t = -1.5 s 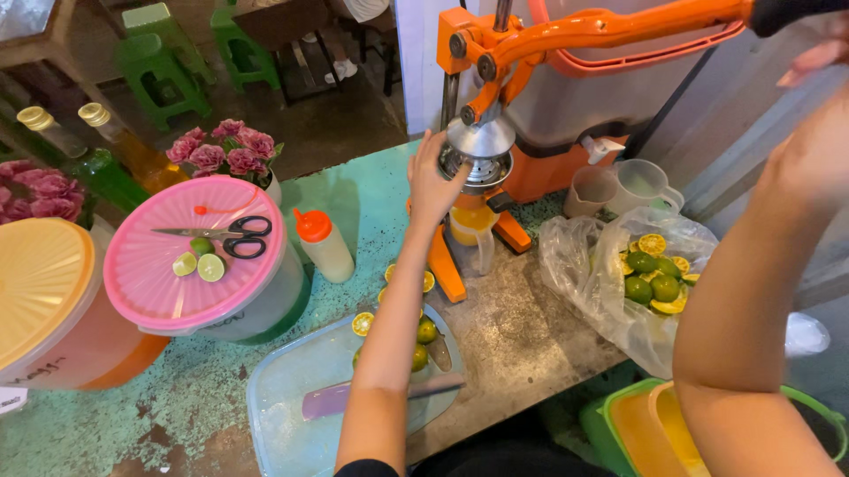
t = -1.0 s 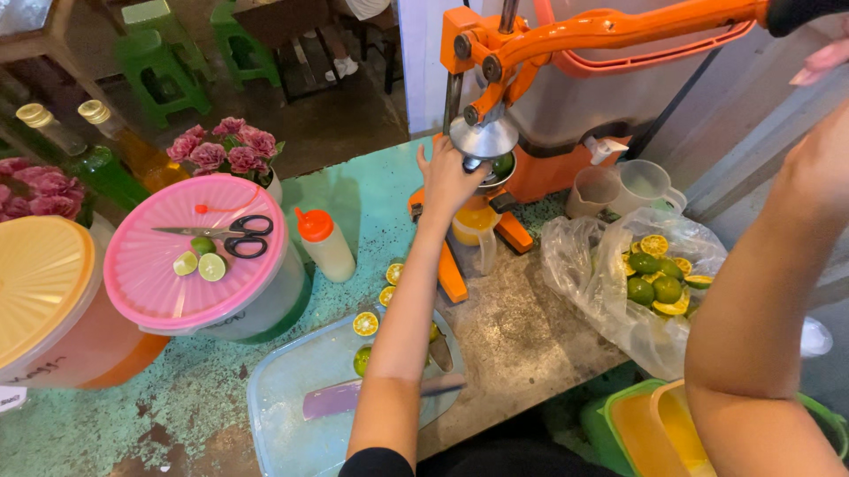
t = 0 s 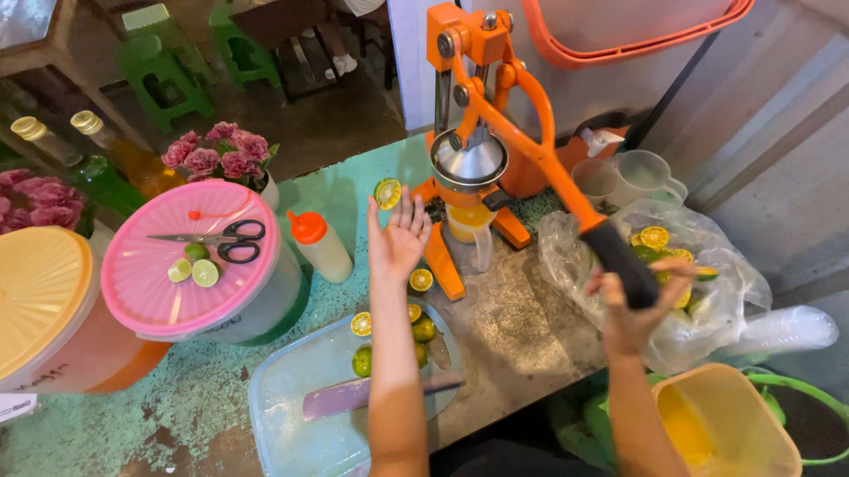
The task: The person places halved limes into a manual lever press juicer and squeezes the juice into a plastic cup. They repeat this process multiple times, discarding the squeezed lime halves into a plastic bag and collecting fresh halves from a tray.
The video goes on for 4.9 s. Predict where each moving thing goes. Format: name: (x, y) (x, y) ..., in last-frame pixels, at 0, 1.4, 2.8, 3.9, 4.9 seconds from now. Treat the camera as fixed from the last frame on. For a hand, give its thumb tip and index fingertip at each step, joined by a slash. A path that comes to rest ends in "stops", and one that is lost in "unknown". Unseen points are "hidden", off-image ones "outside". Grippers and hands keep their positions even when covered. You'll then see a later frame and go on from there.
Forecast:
orange juicer lever with black grip: (564, 186) (500, 190) (592, 35) (494, 180) (516, 188)
green lime half: (390, 272) (390, 272) (450, 156) hidden hidden
left hand: (370, 200)/(401, 192) (390, 289)/(379, 263) (488, 162)/(440, 110) (437, 125)/(412, 100) (433, 127)/(418, 107)
right hand: (606, 277)/(655, 263) (503, 264)/(527, 243) (729, 128)/(772, 91) (494, 237)/(508, 230) (521, 255)/(533, 242)

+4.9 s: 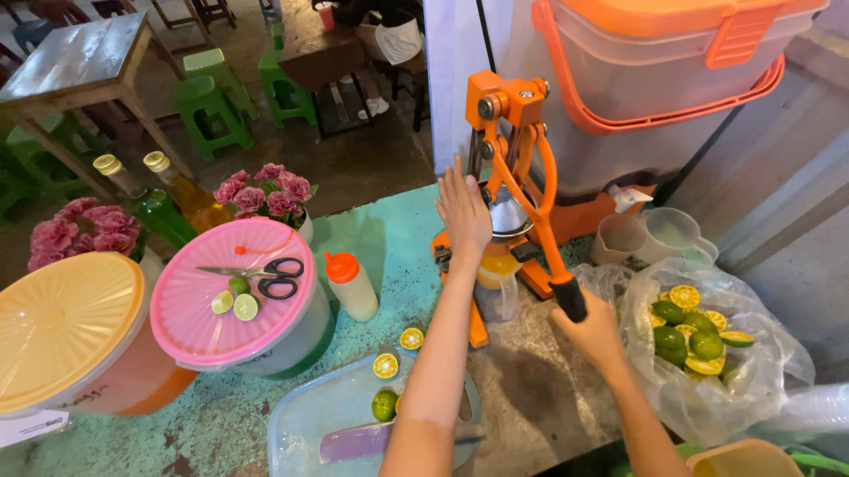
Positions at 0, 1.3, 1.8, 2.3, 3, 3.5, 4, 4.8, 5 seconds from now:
orange juicer lever with black grip: (548, 241) (550, 245) (529, 238) (526, 234) (674, 155) (678, 108) (680, 94) (687, 97) (685, 110)
green lime half: hidden hidden hidden hidden hidden hidden (515, 224) (492, 220) (480, 218)
left hand: (471, 181)/(457, 161) (470, 180)/(455, 162) (469, 179)/(445, 162) (470, 180)/(442, 162) (499, 226)/(475, 184) (522, 212)/(489, 181) (463, 205)/(455, 187) (487, 205)/(478, 200) (463, 200)/(458, 195)
right hand: (552, 308)/(564, 296) (557, 314)/(565, 313) (530, 302)/(540, 303) (522, 292)/(530, 288) outside outside/(843, 178) outside/(846, 141) outside outside/(843, 176)

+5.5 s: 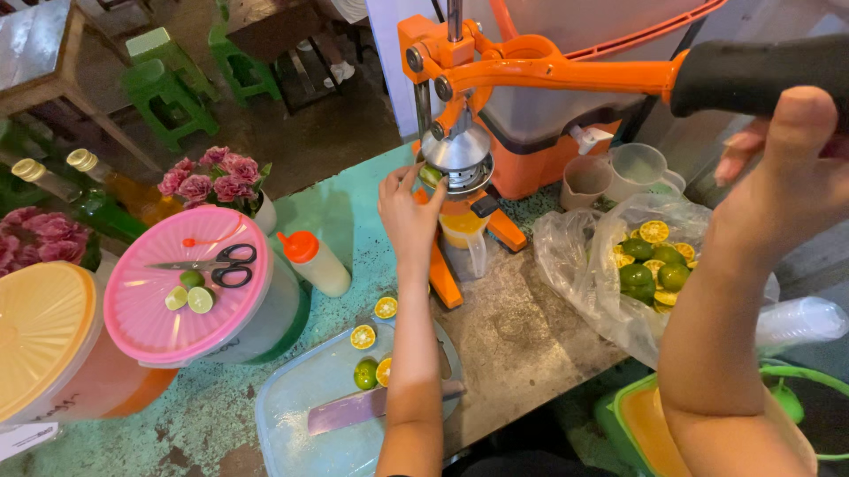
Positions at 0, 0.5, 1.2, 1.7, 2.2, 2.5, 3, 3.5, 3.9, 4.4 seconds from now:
orange juicer lever with black grip: (604, 76) (553, 181) (485, 200) (484, 204) (488, 201) (490, 203) (624, 95) (634, 19) (605, 121) (517, 202)
green lime half: (431, 176) (394, 192) (633, 235) hidden hidden hidden hidden hidden hidden hidden
green lime half: (386, 307) (386, 307) (386, 307) (386, 307) (386, 307) (372, 306) (413, 201) (438, 170) hidden hidden
left hand: (443, 181)/(421, 163) (379, 203)/(392, 182) (661, 270)/(650, 238) (426, 309)/(418, 290) (380, 338)/(380, 299) (386, 317)/(369, 296) (428, 198)/(399, 196) (462, 172)/(429, 149) (456, 188)/(403, 144) (417, 133)/(392, 113)
right hand: (796, 111)/(764, 132) (616, 273)/(645, 240) (495, 270)/(508, 248) (489, 275)/(502, 255) (490, 274)/(503, 257) (500, 280)/(520, 252) (768, 145)/(759, 146) (758, 52)/(748, 60) (739, 199)/(733, 204) (533, 266)/(545, 253)

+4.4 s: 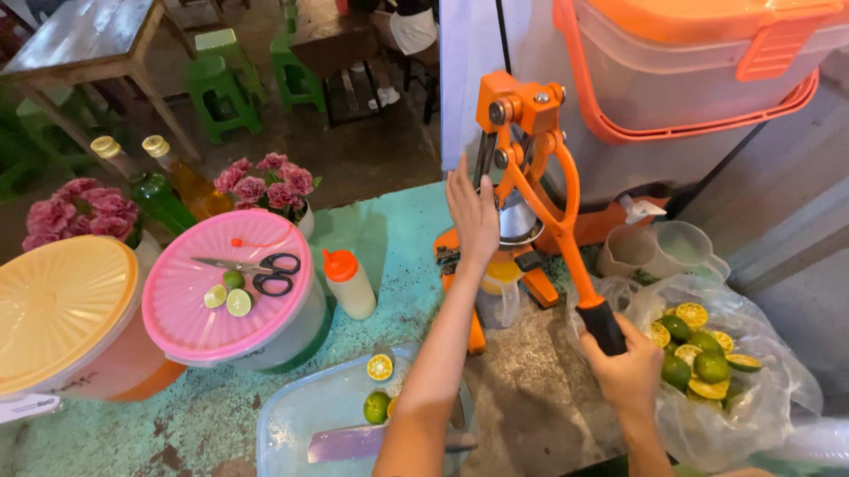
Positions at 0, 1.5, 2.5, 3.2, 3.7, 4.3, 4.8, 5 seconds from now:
orange juicer lever with black grip: (574, 262) (571, 262) (540, 253) (548, 255) (533, 251) (535, 246) (536, 249) (543, 255)
left hand: (485, 179)/(462, 156) (474, 188)/(463, 171) (480, 187)/(462, 172) (481, 185)/(464, 170) (479, 186)/(466, 173) (480, 184)/(455, 170) (475, 186)/(449, 170) (473, 183)/(445, 166)
right hand: (584, 330)/(597, 319) (577, 332)/(589, 337) (538, 307)/(546, 318) (544, 311)/(551, 320) (529, 304)/(536, 315) (531, 308)/(540, 314) (533, 305)/(541, 305) (542, 333)/(570, 302)

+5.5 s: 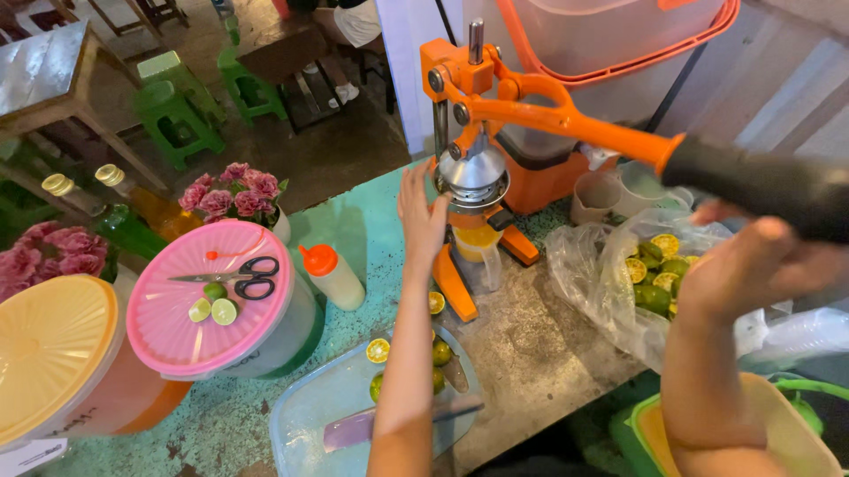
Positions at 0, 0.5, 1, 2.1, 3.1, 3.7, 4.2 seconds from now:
orange juicer lever with black grip: (613, 136) (634, 50) (509, 217) (498, 215) (612, 137) (653, 70) (657, 73)
green lime half: hidden (442, 183) (422, 234) hidden hidden hidden hidden
green lime half: hidden hidden (430, 336) (418, 343) (428, 225) (446, 192) (449, 189)
left hand: (448, 195)/(426, 162) (459, 184)/(439, 159) (408, 238)/(418, 225) (429, 349)/(415, 323) (448, 229)/(416, 232) (460, 190)/(439, 183) (472, 186)/(443, 167)
right hand: (757, 241)/(796, 192) (826, 71)/(819, 57) (521, 289)/(549, 266) (507, 285)/(525, 263) (757, 205)/(758, 199) (776, 95)/(771, 108) (799, 106)/(780, 130)

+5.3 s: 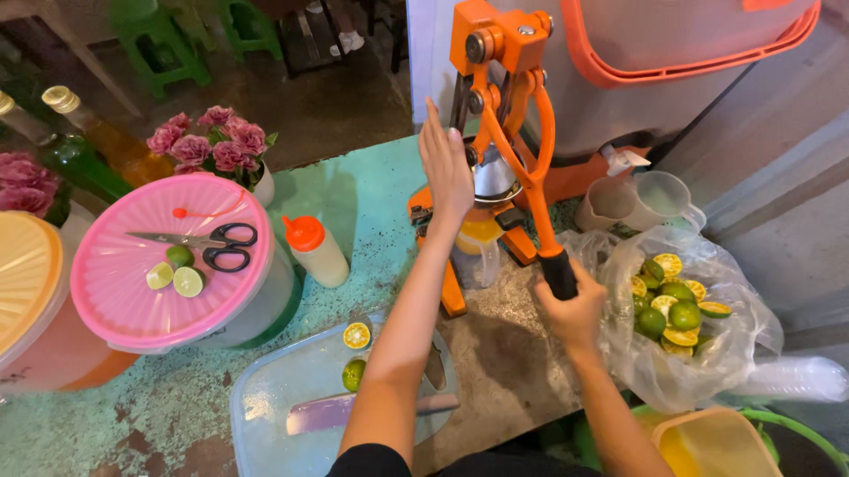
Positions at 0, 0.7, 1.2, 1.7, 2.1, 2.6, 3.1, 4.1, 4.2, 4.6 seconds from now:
orange juicer lever with black grip: (539, 212) (559, 218) (528, 210) (520, 204) (552, 212) (546, 214) (524, 200) (530, 206) (518, 198) (567, 221)
right hand: (542, 280)/(553, 269) (565, 291)/(571, 276) (522, 273)/(535, 271) (511, 264)/(521, 262) (556, 287)/(563, 284) (548, 282)/(557, 285) (520, 267)/(526, 268) (521, 270)/(529, 273) (511, 259)/(518, 268) (583, 311)/(632, 292)

